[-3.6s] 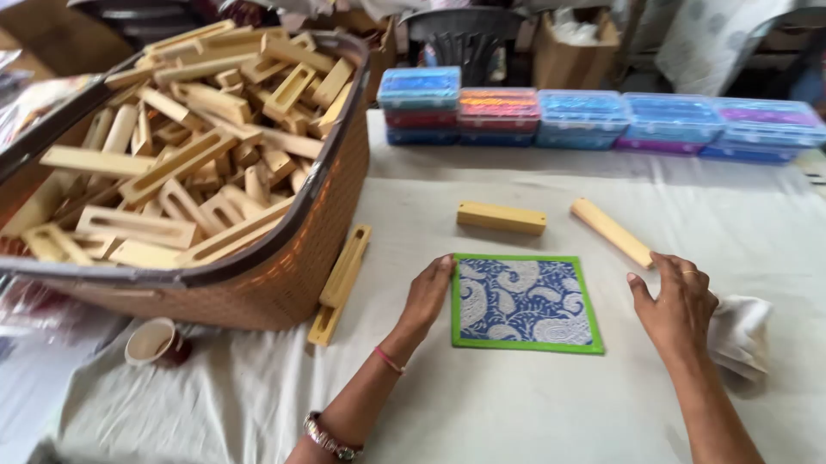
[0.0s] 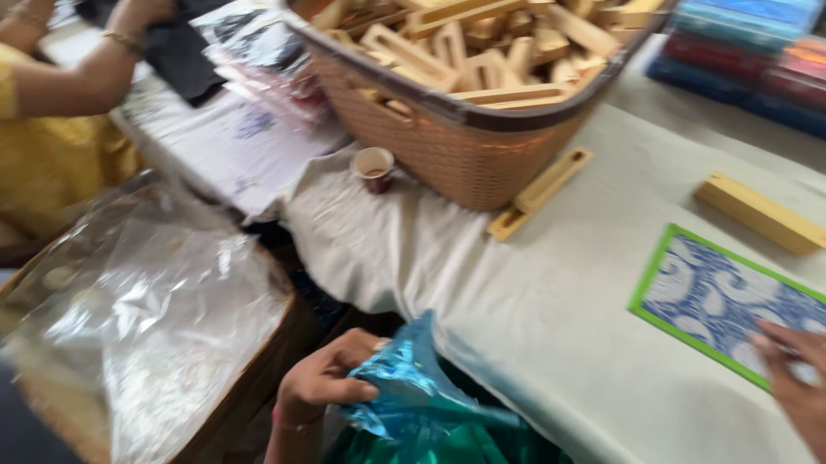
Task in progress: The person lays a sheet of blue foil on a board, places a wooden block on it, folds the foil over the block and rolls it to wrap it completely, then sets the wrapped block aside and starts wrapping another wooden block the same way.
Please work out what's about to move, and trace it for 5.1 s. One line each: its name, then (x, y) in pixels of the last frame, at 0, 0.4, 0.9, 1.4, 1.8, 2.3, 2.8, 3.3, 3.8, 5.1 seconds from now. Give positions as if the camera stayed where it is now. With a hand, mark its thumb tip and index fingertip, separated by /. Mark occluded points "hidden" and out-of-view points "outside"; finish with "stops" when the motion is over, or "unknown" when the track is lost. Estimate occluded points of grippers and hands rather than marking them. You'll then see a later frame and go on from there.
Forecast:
shiny blue foil sheet: (419, 391) (615, 441) (664, 429) (668, 338) (681, 344) (705, 338) (721, 346) (697, 340) (695, 339) (743, 333)
left hand: (365, 395)/(352, 389) (601, 383)/(575, 372) (651, 337)/(658, 347) (654, 254)/(644, 262) (653, 256)/(644, 264) (663, 250)/(656, 260) (651, 264)/(663, 263) (649, 255)/(643, 260) (660, 246)/(654, 261) (648, 276)/(684, 263)
right hand: (758, 340)/(763, 330) (686, 392)/(688, 325) (734, 387)/(733, 391) (779, 338)/(786, 321) (808, 332)/(806, 313) outside/(816, 317) (813, 328)/outside outside (680, 327)/(685, 311) (793, 307)/(778, 308)

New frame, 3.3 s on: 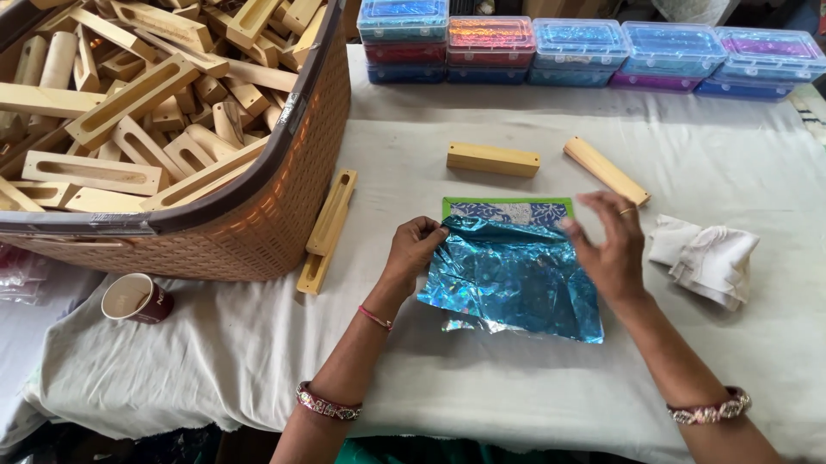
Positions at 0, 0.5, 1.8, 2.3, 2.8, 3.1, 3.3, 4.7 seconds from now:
shiny blue foil sheet: (510, 278) (506, 280) (530, 258) (525, 261) (502, 256) (491, 264) (488, 275) (514, 271)
left hand: (447, 229)/(446, 234) (447, 219)/(454, 231) (452, 248)/(471, 224) (473, 247)/(460, 216) (423, 222)/(430, 214) (424, 226)/(430, 218) (431, 232)/(433, 221) (429, 234)/(445, 225)
right hand: (566, 218)/(584, 196) (492, 276)/(490, 261) (547, 223)/(541, 227) (542, 237)/(537, 230) (560, 224)/(550, 214) (565, 225)/(565, 218) (562, 222)/(564, 221) (565, 215)/(575, 222)

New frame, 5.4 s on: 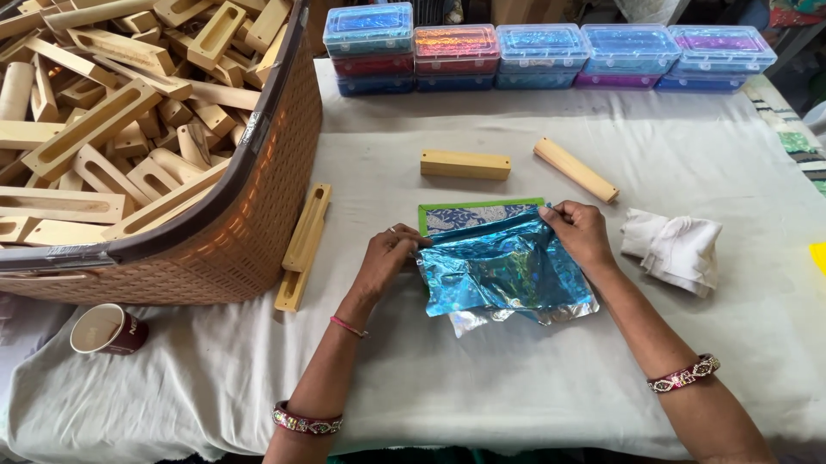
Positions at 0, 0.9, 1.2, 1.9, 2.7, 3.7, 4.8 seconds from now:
shiny blue foil sheet: (502, 268) (488, 266) (480, 263) (471, 266) (473, 262) (469, 266) (468, 267)
left hand: (413, 245)/(428, 246) (426, 265)/(421, 232) (432, 274)/(419, 226) (414, 270)/(404, 220) (452, 320)/(458, 309) (478, 343)/(460, 321) (481, 323)/(474, 318)
right hand: (541, 209)/(544, 221) (506, 250)/(513, 213) (495, 254)/(493, 215) (473, 292)/(465, 244) stops

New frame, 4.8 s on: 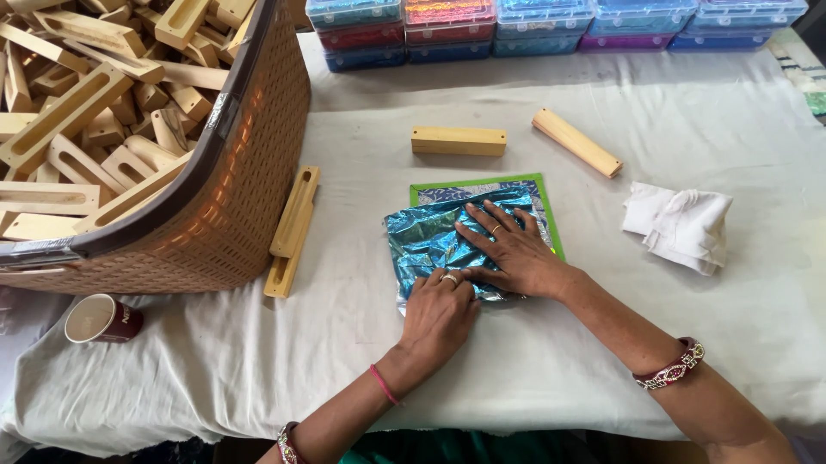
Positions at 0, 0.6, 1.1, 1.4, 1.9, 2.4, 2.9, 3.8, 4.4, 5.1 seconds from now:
left hand: (474, 305)/(467, 300) (457, 330)/(467, 307) (454, 267)/(445, 227) (408, 245)/(381, 214) (463, 242)/(451, 205) (453, 240)/(422, 195) (397, 214)/(377, 179) (445, 218)/(435, 188) stops
right hand: (465, 276)/(458, 226) (465, 279)/(458, 227) (464, 292)/(456, 227) (465, 293)/(457, 229) (486, 253)/(493, 204) (464, 254)/(466, 211) (462, 257)/(465, 209) (488, 232)/(496, 191) (488, 286)/(478, 222) (478, 309)/(476, 227)

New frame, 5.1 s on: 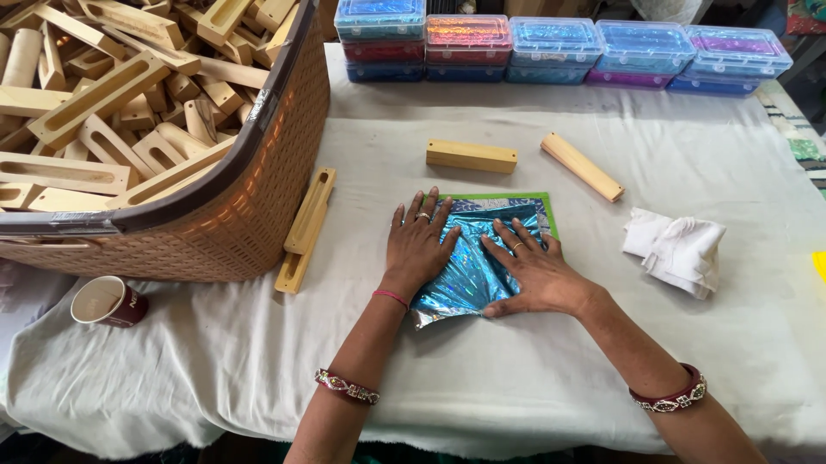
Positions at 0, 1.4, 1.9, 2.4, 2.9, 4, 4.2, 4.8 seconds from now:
shiny blue foil sheet: (479, 260) (488, 282) (480, 285) (479, 281) (478, 280) (480, 278) (476, 277) (474, 274)
left hand: (458, 228)/(449, 198) (461, 222)/(440, 185) (447, 228)/(445, 227) (449, 230)/(433, 218) (436, 225)/(429, 190) (482, 244)/(481, 213) (467, 249)/(467, 220) (455, 250)/(454, 219)
right hand: (488, 319)/(488, 239) (528, 223)/(525, 215) (532, 229)/(542, 201) (476, 285)/(480, 248) (475, 285)/(483, 240) (480, 288)/(482, 243) (478, 288)/(480, 239) (478, 290)/(475, 242)

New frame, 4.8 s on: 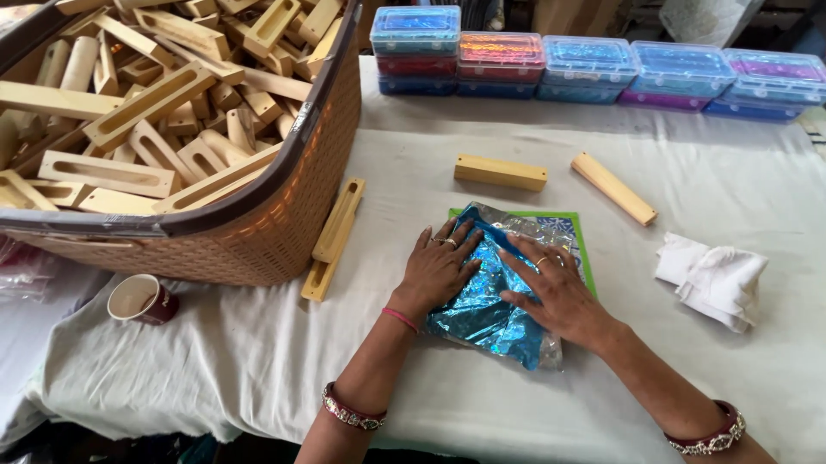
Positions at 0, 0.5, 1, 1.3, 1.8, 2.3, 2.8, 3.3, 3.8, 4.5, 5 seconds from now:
shiny blue foil sheet: (497, 286) (500, 283) (499, 286) (497, 285) (513, 278) (519, 283) stops
left hand: (478, 261)/(478, 230) (484, 266)/(477, 229) (487, 272)/(477, 230) (486, 274)/(476, 231) (486, 289)/(478, 236) (506, 294)/(529, 258) (548, 350)/(559, 304) (561, 345)/(568, 301) (552, 338)/(551, 304) (492, 269)/(481, 231) (499, 280)/(481, 233)
right hand: (502, 303)/(500, 253) (539, 319)/(531, 247) (550, 251)/(568, 214) (526, 268)/(546, 215) (570, 227)/(575, 205) (555, 234)/(556, 232) (542, 238)/(554, 233) (570, 229)/(574, 219) (522, 264)/(519, 232) (521, 284)/(523, 234) (555, 342)/(531, 254)

